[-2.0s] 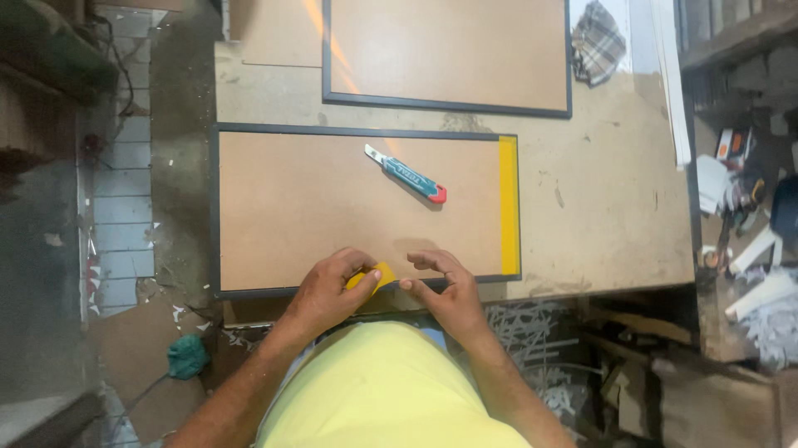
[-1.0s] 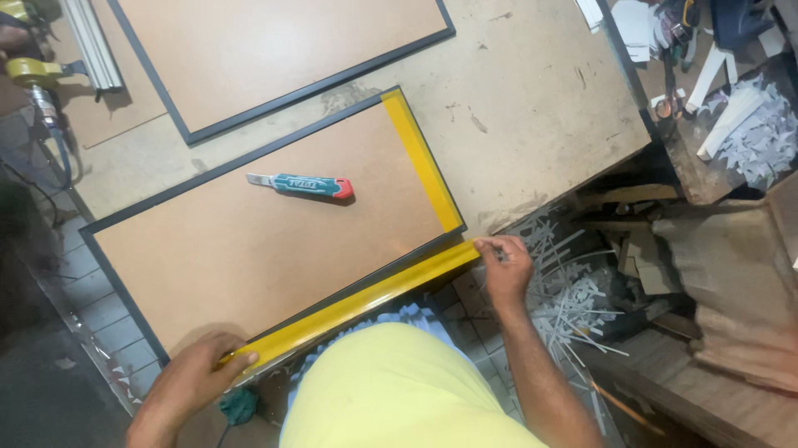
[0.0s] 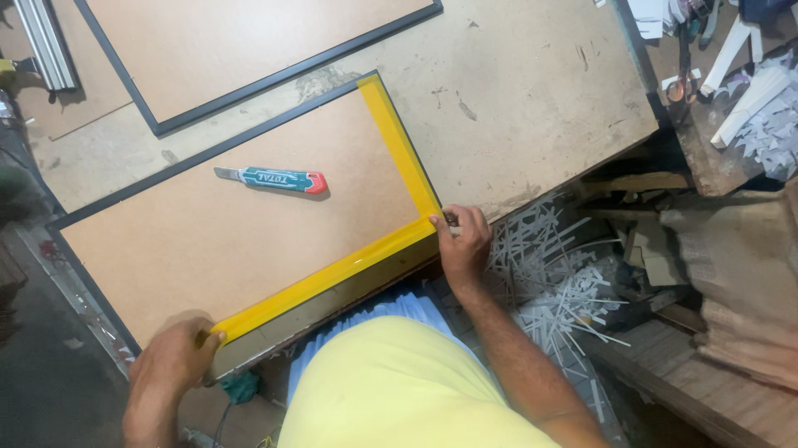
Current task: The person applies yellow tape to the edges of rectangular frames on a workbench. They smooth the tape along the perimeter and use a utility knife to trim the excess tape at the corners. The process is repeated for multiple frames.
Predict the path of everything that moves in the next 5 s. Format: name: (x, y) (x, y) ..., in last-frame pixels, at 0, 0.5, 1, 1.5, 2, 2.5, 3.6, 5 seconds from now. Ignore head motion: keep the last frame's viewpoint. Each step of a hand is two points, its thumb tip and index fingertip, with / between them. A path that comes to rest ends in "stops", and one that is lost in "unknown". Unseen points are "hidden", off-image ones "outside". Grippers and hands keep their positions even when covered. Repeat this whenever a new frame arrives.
yellow tape roll: (207, 337) (207, 340) (222, 332) (110, 391) (129, 364) (135, 360) (141, 358) (148, 366)
teal and red utility knife: (276, 179) (276, 179) (276, 179) (276, 179) (276, 179) (276, 179) (276, 179) (207, 380)
left hand: (219, 337)/(212, 342) (219, 338)/(209, 340) (232, 332)/(224, 332) (139, 392)/(151, 356) (147, 369)/(148, 355) (156, 364)/(159, 356) (159, 358)/(160, 355) (148, 347)/(161, 341)
right hand: (434, 218)/(447, 211) (404, 266)/(388, 245) (423, 250)/(422, 214) (422, 237)/(421, 197) (426, 249)/(423, 206) (426, 251)/(421, 208) (193, 357)/(165, 336) (168, 401)/(193, 398)

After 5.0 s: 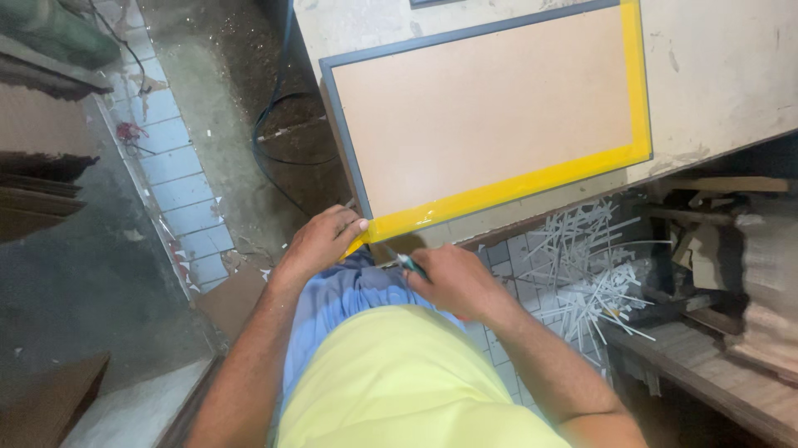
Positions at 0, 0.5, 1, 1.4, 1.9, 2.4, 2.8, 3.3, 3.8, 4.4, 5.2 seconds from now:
yellow tape roll: (350, 245) (369, 234) (428, 178) (558, 129) (487, 96) (375, 89) (375, 90) (373, 85) (382, 85) (316, 100) (298, 89)
teal and red utility knife: (413, 266) (393, 203) (487, 152) (521, 164) stops
left hand: (362, 224)/(359, 225) (371, 230)/(365, 229) (443, 171)/(435, 165) (570, 125)/(557, 122) (514, 94)/(491, 89) (391, 84)/(368, 88) (389, 81)/(366, 88) (387, 78)/(367, 81) (388, 73)/(372, 78) (341, 90)/(335, 90) (323, 73)/(314, 97)
right hand: (407, 270)/(422, 274) (379, 222)/(404, 209) (491, 169)/(503, 137) (573, 124)/(570, 110) (637, 44)/(639, 51) (618, 13)/(622, 16) (614, 14)/(619, 19) (558, 55)/(581, 19) (571, 49)/(616, 17) (584, 34)/(621, 5) (588, 27)/outside

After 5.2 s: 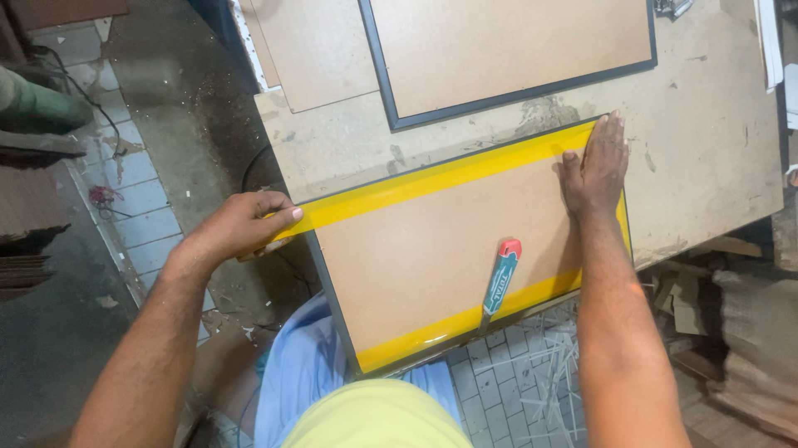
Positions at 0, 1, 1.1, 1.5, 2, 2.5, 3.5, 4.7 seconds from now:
yellow tape roll: (272, 228) (268, 218) (267, 218) (284, 216) (289, 219) (294, 216) (325, 402) (349, 419)
teal and red utility knife: (500, 283) (500, 283) (485, 276) (425, 250) (333, 229) (350, 181) (418, 262) (458, 277)
left hand: (298, 212)/(289, 228) (291, 205)/(287, 208) (290, 204)/(287, 207) (297, 208)/(294, 206) (301, 205)/(298, 207) (302, 205)/(297, 206) (329, 388)/(325, 380) (344, 406)/(344, 397)
right hand: (566, 150)/(605, 117) (406, 272)/(395, 231) (472, 279)/(443, 256) (414, 267)/(422, 257) (319, 242)/(338, 242) (312, 208)/(357, 203) (380, 320)/(383, 298) (253, 241)/(261, 235)

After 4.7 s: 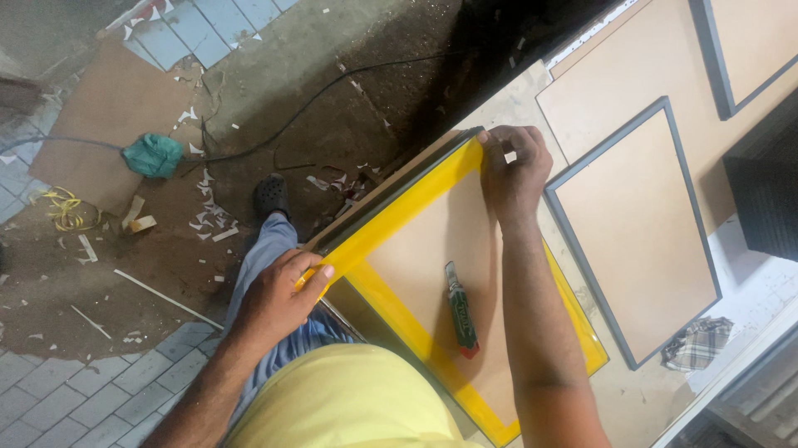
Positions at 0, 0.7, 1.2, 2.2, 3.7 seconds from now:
yellow tape roll: (308, 279) (317, 279) (328, 277) (321, 257) (314, 192)
teal and red utility knife: (461, 314) (461, 314) (461, 314) (383, 275) (459, 319)
left hand: (328, 268)/(323, 264) (331, 265)/(330, 260) (340, 261)/(337, 260) (329, 241)/(327, 237) (347, 198)/(341, 180)
right hand: (483, 131)/(491, 137) (489, 136)/(508, 129) (414, 199)/(475, 169) (371, 294)/(372, 271) (455, 344)/(483, 332)

